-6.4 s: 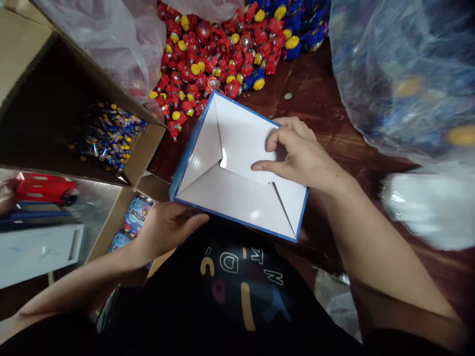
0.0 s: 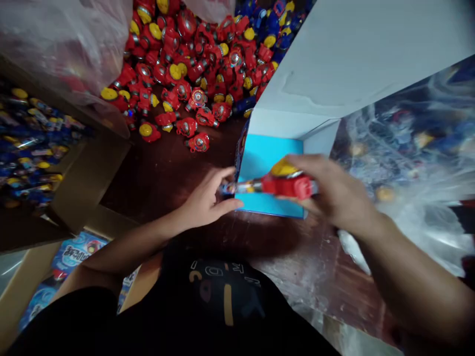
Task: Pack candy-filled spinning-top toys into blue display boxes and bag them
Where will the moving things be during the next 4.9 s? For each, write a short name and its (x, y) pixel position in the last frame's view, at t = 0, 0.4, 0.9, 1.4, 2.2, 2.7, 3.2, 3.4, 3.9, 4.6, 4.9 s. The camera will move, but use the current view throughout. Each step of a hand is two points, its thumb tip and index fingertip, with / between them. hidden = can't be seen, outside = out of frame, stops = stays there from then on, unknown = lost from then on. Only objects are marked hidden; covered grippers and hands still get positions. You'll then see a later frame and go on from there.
blue cardboard display box with white lid: (276, 161) (274, 164) (267, 171) stops
red spinning-top toy: (288, 182) (273, 142) (261, 128) stops
red spinning-top toy: (198, 143) (198, 143) (198, 143) (207, 160) (253, 208) (299, 163) (259, 155) (260, 154) (262, 149) stops
red spinning-top toy: (186, 127) (186, 127) (186, 127) (186, 127) (186, 127) (186, 127) (186, 127) (186, 127) (185, 137) (233, 210) (249, 214)
candy tube with yellow cap: (239, 187) (254, 144) hidden hidden hidden hidden hidden hidden hidden hidden hidden
candy tube with yellow cap: hidden hidden hidden (122, 158) (215, 210) (268, 157) hidden hidden hidden hidden hidden
candy tube with yellow cap: hidden hidden hidden hidden hidden hidden hidden hidden hidden (198, 211) (220, 212)
left hand: (242, 205)/(239, 183) (266, 209)/(275, 203) (90, 152)/(86, 143) (112, 157)/(110, 153) (222, 217)/(218, 215) (244, 210)/(234, 161) (231, 198)/(223, 170) (104, 156)/(90, 139) unknown
right hand: (284, 187)/(285, 151) (268, 141)/(265, 121) (197, 148)/(207, 124) (194, 169)/(192, 154) (236, 219)/(231, 206) (285, 169)/(288, 164) (242, 161)/(251, 140) unknown

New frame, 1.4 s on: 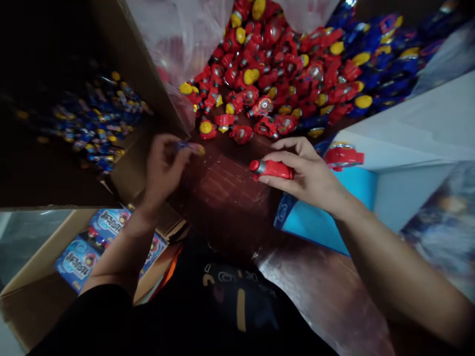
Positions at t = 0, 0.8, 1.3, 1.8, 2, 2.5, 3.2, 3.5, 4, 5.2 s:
red spinning-top toy: (273, 170) (315, 237) (380, 201) (321, 178) (325, 177) (338, 174) stops
red spinning-top toy: (241, 133) (241, 133) (241, 133) (241, 133) (241, 133) (239, 138) (311, 236) (317, 242) (373, 256) (331, 199)
candy tube with yellow cap: (190, 147) (276, 226) (347, 185) hidden hidden hidden hidden hidden hidden hidden
candy tube with yellow cap: hidden hidden hidden hidden hidden hidden (256, 222) (278, 229) (313, 239) hidden
left hand: (185, 145)/(180, 139) (285, 236)/(276, 232) (291, 232)/(303, 179) (285, 217)/(283, 184) (168, 140)/(161, 122) unknown
right hand: (260, 177)/(259, 161) (303, 245)/(294, 228) (371, 206)/(372, 200) (307, 181)/(323, 160) unknown

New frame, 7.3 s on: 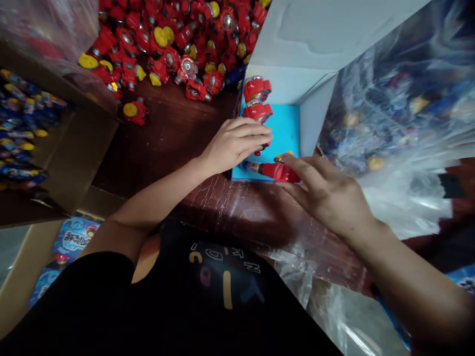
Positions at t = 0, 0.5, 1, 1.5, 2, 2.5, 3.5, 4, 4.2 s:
blue cardboard display box with white lid: (271, 129) (271, 129) (271, 129) (271, 129) (271, 129) (271, 129) (271, 129) (259, 149) (226, 152)
red spinning-top toy: (282, 171) (259, 174) (259, 172) stops
red spinning-top toy: (135, 112) (135, 112) (139, 123) (142, 100) (229, 185) (283, 196) (358, 101) (268, 115) (215, 118)
candy tube with yellow cap: (253, 167) (229, 175) (218, 178) (206, 182) hidden hidden hidden hidden hidden
candy tube with yellow cap: hidden hidden hidden hidden (188, 182) (229, 201) (309, 103) hidden hidden
left hand: (263, 147)/(273, 140) (224, 141)/(234, 132) (51, 175)/(41, 173) (78, 163)/(81, 150) (190, 186)/(187, 178) (230, 210)/(240, 201) (273, 112)/(275, 116) (246, 51)/(235, 82) (167, 72)/(171, 96)
right hand: (287, 184)/(286, 156) (254, 185)/(251, 159) (134, 138)/(137, 112) (134, 114)/(133, 99) (226, 201)/(214, 181) (268, 200)/(267, 186) (344, 117)/(363, 79) (267, 121)/(256, 105) (213, 129)/(202, 112)

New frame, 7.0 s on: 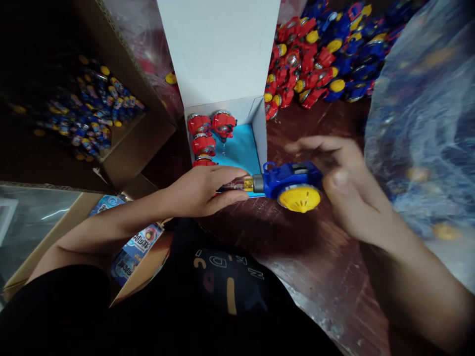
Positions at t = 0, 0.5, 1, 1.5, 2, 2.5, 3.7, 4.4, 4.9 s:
red spinning-top toy: (223, 123) (226, 115) (279, 177) (262, 186) stops
blue spinning-top toy: (292, 185) (264, 175) (244, 124) (238, 119) (251, 117) (228, 131) (224, 120) (227, 122) (227, 122)
candy tube with yellow cap: (223, 146) (224, 136) (245, 179) hidden hidden hidden hidden hidden hidden
candy tube with yellow cap: (237, 184) (232, 182) (205, 151) (210, 150) (225, 124) hidden hidden hidden hidden
left hand: (250, 197)/(245, 185) (237, 191)/(233, 182) (210, 159)/(211, 145) (213, 153)/(214, 146) (133, 129)/(116, 117) (133, 116)/(125, 124) (145, 114)/(129, 97) unknown
right hand: (317, 174)/(295, 142) (224, 116)/(225, 100) (278, 194)/(283, 166) (268, 203)/(254, 182) (241, 140)/(236, 109) (217, 136)/(226, 118) (229, 125)/(217, 125) (349, 44)/(361, 46) (325, 137)/(344, 109)

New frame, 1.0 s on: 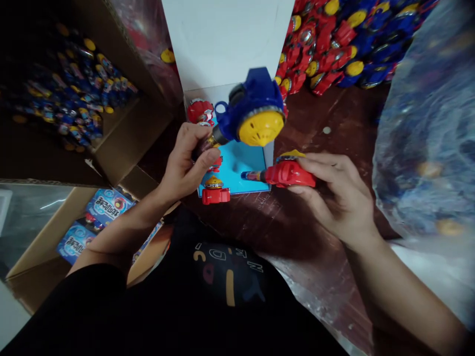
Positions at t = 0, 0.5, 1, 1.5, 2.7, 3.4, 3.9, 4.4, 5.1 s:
red spinning-top toy: (289, 173) (267, 182) stops
blue spinning-top toy: (252, 111) (245, 105) (259, 102) (231, 119) (227, 107) (231, 108) stops
blue spinning-top toy: hidden hidden hidden hidden hidden hidden (354, 120) (397, 106) (312, 102)
candy tube with yellow cap: (206, 143) (212, 141) (229, 111) hidden hidden hidden hidden hidden hidden
candy tube with yellow cap: hidden hidden hidden hidden hidden hidden hidden (249, 148) (238, 128)
candy tube with yellow cap: hidden hidden hidden hidden hidden hidden hidden (226, 150) (208, 140)
left hand: (214, 152)/(213, 135) (216, 145)/(216, 137) (123, 116)/(102, 100) (123, 100)/(115, 110) (137, 98)/(117, 78) unknown
right hand: (286, 191)/(298, 162) (274, 200)/(260, 177) (247, 130)/(243, 93) (219, 125)/(228, 104) (234, 112)/(220, 112) (372, 16)/(385, 19) (336, 127)/(361, 95) (339, 143)/(355, 88) (297, 113)/(300, 69)

